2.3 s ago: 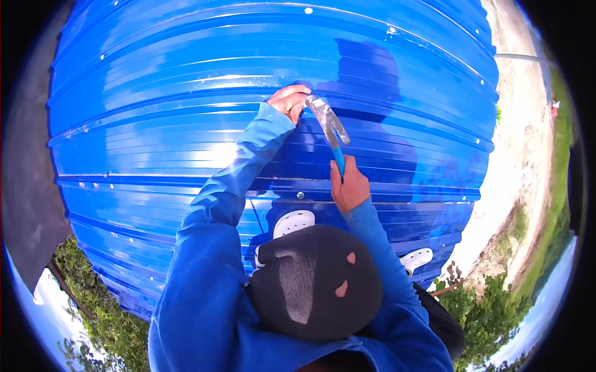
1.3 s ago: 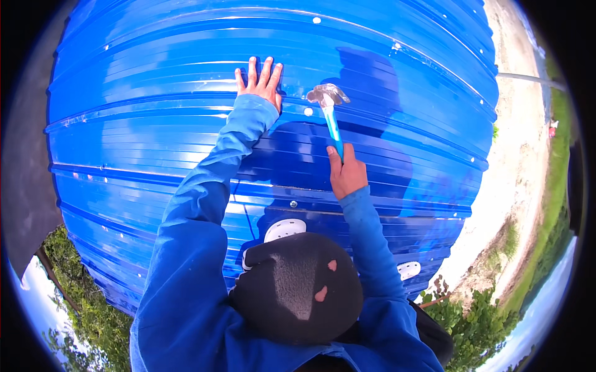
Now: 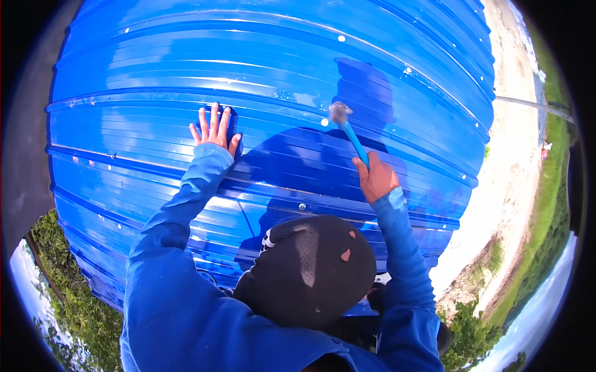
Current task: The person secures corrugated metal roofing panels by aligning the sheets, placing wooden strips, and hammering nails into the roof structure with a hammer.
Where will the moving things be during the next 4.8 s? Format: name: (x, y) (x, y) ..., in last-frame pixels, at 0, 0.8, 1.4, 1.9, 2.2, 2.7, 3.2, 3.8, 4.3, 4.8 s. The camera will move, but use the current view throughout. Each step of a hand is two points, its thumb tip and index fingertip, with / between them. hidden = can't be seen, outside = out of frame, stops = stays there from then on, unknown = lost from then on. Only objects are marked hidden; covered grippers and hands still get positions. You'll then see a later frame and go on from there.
claw hammer with blue handle: (353, 139) (350, 91) (246, 74) (280, 71) (279, 71) (264, 62) (180, 103) (144, 114) (138, 111) (139, 113)
left hand: (238, 138)/(226, 111) (218, 170)/(201, 145) (201, 182)/(202, 150) (137, 140)/(147, 130) (96, 148)/(98, 136) (131, 161)/(139, 157) (122, 82)/(123, 77) (129, 79)/(127, 70) (134, 80)/(135, 75) (135, 86)/(136, 82)
right hand: (356, 159)/(369, 163) (360, 101)/(370, 97) (263, 75)/(275, 71) (280, 78)/(295, 77) (281, 79)/(296, 79) (267, 73)/(279, 74) (169, 116)/(183, 122) (141, 132)/(148, 133) (137, 131)/(144, 132) (136, 133)/(144, 134)

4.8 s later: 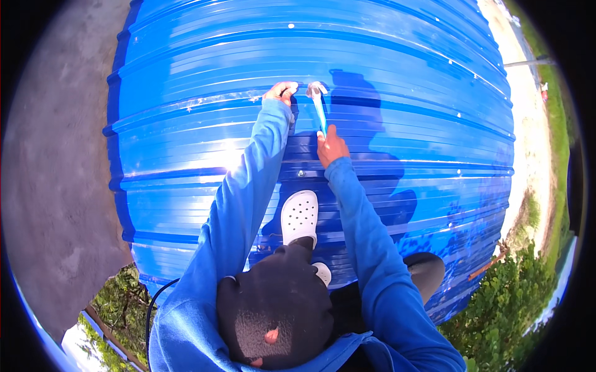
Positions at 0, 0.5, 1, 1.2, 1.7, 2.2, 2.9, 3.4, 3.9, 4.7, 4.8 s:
claw hammer with blue handle: (320, 113) (313, 113) (314, 110) (314, 110) (323, 100) (320, 100) (321, 111) (321, 109) (317, 106) (426, 196) (424, 223)
left hand: (293, 88)/(293, 84) (294, 90)/(292, 86) (294, 93)/(294, 90) (293, 92)/(292, 83) (272, 99)/(274, 84) (271, 100)/(272, 85) (273, 100)/(274, 84) (278, 98)/(278, 83) (274, 97)/(275, 82) (262, 150)/(260, 114) (260, 158)/(260, 125)
right hand: (319, 134)/(328, 135) (312, 133)/(321, 129) (317, 140)/(327, 140) (314, 136)/(325, 136) (317, 124)/(326, 128) (314, 120)/(324, 122) (318, 130)/(327, 134) (317, 125)/(327, 125) (314, 122)/(324, 125) (421, 210)/(426, 213) (414, 233)/(418, 237)

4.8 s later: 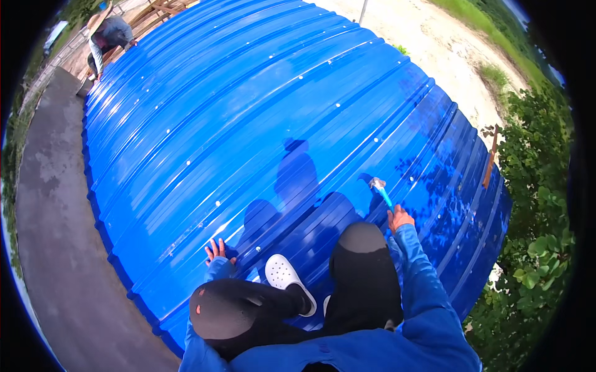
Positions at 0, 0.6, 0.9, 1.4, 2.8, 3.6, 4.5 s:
claw hammer with blue handle: (386, 197) (366, 237) (364, 236) (365, 232) (366, 230) (430, 221) (424, 222)
left hand: (236, 260)/(220, 240) (235, 153)/(234, 124) (394, 254)/(401, 216) (359, 214)/(367, 199) (363, 215)/(372, 201) (383, 207)/(378, 185) (376, 214)/(372, 194)
right hand: (384, 213)/(393, 211) (350, 250)/(369, 242) (349, 248)/(368, 241) (349, 246)/(368, 239) (360, 242)/(369, 236) (418, 226)/(427, 230) (414, 226)/(428, 225)

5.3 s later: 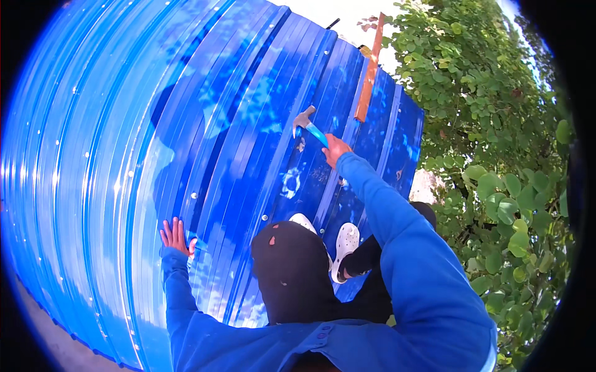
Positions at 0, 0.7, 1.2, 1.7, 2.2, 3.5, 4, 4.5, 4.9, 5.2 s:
claw hammer with blue handle: (319, 137) (286, 128) (302, 116) (307, 71) (305, 74) (311, 66) stops
short yellow pencil: hidden hidden hidden hidden hidden hidden hidden (477, 191) (234, 152) hidden
left hand: (193, 239)/(176, 222) (245, 188)/(227, 175) (294, 141)/(278, 122) unknown
right hand: (323, 149)/(324, 137) (292, 147)/(296, 128) (304, 130)/(306, 120) (309, 86)/(309, 73) (316, 83)/(304, 74) (297, 108)/(290, 103) stops

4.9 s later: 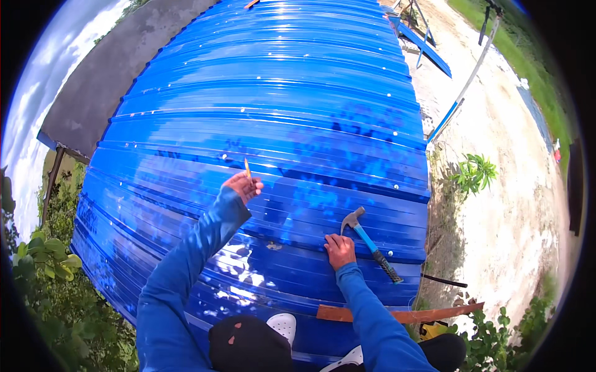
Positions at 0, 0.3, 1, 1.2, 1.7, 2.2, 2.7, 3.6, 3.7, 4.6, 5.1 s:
left hand: (235, 192)/(238, 185) (260, 199)/(244, 180) unknown
right hand: (322, 246)/(323, 237) (323, 245)/(324, 237) (328, 243)/(328, 235) (326, 243)/(327, 236) (323, 241)/(324, 234) (340, 240)/(342, 233) (344, 332)/(344, 309) (359, 327)/(355, 304) (359, 327)/(355, 303) (361, 325)/(358, 301) (353, 325)/(353, 303)

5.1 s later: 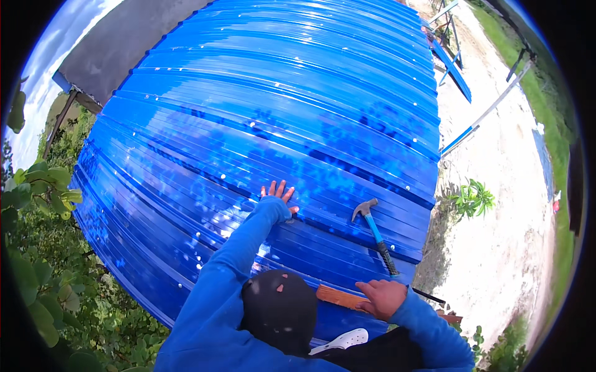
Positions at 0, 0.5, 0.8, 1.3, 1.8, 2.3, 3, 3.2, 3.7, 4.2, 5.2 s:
right hand: (358, 306)/(361, 285) (356, 305)/(358, 285) (352, 306)/(355, 286) (319, 332)/(323, 315) (339, 320)/(340, 301) (342, 318)/(344, 297) (347, 314)/(347, 294) (348, 314)/(348, 294) (352, 316)/(351, 294) stops

